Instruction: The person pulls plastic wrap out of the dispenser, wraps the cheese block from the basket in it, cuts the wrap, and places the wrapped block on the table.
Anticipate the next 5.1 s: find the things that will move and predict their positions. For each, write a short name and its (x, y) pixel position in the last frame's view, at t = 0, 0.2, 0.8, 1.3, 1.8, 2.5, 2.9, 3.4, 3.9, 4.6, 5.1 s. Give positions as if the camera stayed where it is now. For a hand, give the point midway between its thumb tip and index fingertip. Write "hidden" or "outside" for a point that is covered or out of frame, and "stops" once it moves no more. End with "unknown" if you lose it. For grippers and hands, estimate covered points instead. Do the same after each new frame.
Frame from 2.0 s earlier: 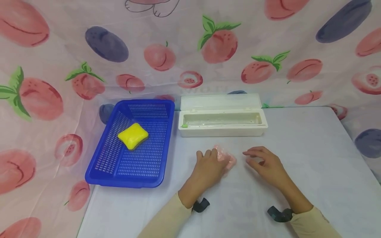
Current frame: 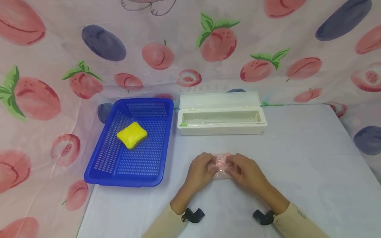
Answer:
pink block in plastic wrap: (221, 166) (221, 166) (222, 168) (225, 173) (235, 167) (276, 146) (288, 148) stops
left hand: (218, 165) (219, 170) (217, 163) (221, 167) (229, 160) (268, 146) (278, 153) (274, 155) (213, 118) (203, 121) (200, 109)
right hand: (228, 167) (227, 169) (228, 165) (229, 162) (239, 156) (282, 137) (297, 141) (300, 140) (251, 118) (230, 120) (235, 116)

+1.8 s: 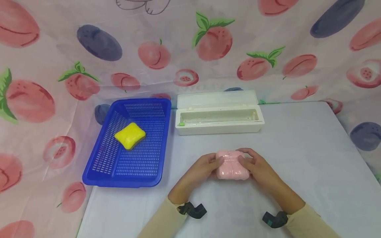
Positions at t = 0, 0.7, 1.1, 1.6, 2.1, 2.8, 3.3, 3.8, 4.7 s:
pink block in plastic wrap: (232, 165) (273, 144) (285, 145) stops
clear plastic wrap sheet: hidden hidden hidden hidden hidden (213, 120) (214, 114) (215, 110) (220, 105)
left hand: (227, 159) (266, 144) (276, 151) (272, 152) (211, 116) (201, 121) (198, 108) (194, 110) (192, 97)
right hand: (237, 155) (279, 134) (295, 138) (298, 137) (249, 116) (228, 119) (232, 114) (238, 109) (249, 106)

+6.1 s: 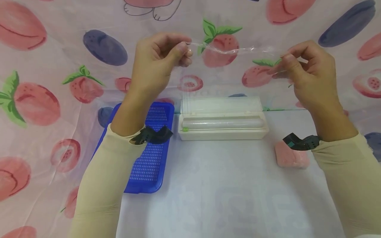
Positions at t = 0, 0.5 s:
right hand: (283, 59) (294, 54)

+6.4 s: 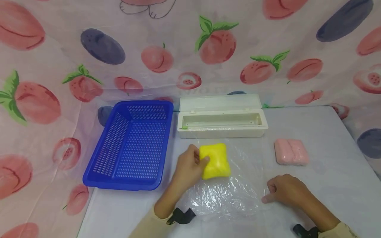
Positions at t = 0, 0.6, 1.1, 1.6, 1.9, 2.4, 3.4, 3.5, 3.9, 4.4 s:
yellow cheese block: (214, 161) (226, 173) (225, 171) (225, 171) (225, 171) (225, 171) (225, 169) (225, 169) (224, 163) (223, 141)
clear plastic wrap sheet: (224, 178) (224, 178) (224, 178) (225, 175) (226, 173) (225, 165) (224, 162) (225, 162) (223, 157) (222, 140)
left hand: (203, 156) (219, 169) (212, 199) (198, 218) (196, 207) (192, 171) (217, 180) (218, 180) (218, 165) (215, 138)
right hand: (270, 199) (270, 199) (267, 196) (265, 206) (265, 200) (264, 179) (243, 176) (238, 180) (234, 164) (231, 135)

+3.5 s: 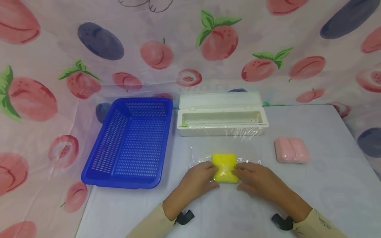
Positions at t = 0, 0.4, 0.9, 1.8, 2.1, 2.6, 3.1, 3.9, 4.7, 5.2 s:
yellow cheese block: (225, 168) (224, 162) (223, 140) (222, 144) (222, 143) (231, 152) stops
clear plastic wrap sheet: (225, 161) (224, 156) (222, 139) (220, 142) (214, 143) (230, 152) stops
green sliding cutter tab: (185, 125) (185, 125) (185, 125) (185, 125) (185, 125) (184, 124) (188, 126) (206, 125) (233, 125) (250, 124)
left hand: (218, 178) (217, 164) (215, 136) (214, 141) (197, 134) (186, 125) stops
right hand: (237, 178) (234, 162) (231, 134) (229, 136) (226, 131) (190, 124) (192, 122) (208, 120) (236, 119) (255, 123)

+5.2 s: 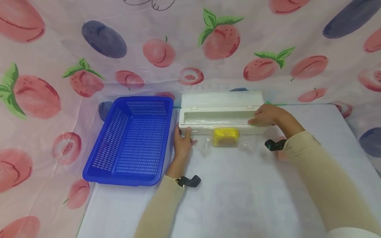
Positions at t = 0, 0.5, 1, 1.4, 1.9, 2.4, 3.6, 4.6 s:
clear plastic wrap sheet: (226, 139) (226, 139) (226, 139) (226, 139) (226, 139) (226, 139) (226, 154) (228, 153)
green sliding cutter tab: (250, 124) (262, 123) (263, 123) (262, 123) stops
right hand: (255, 122) (268, 122) (265, 125) (265, 125) (264, 126) (263, 132) (260, 126) (257, 149)

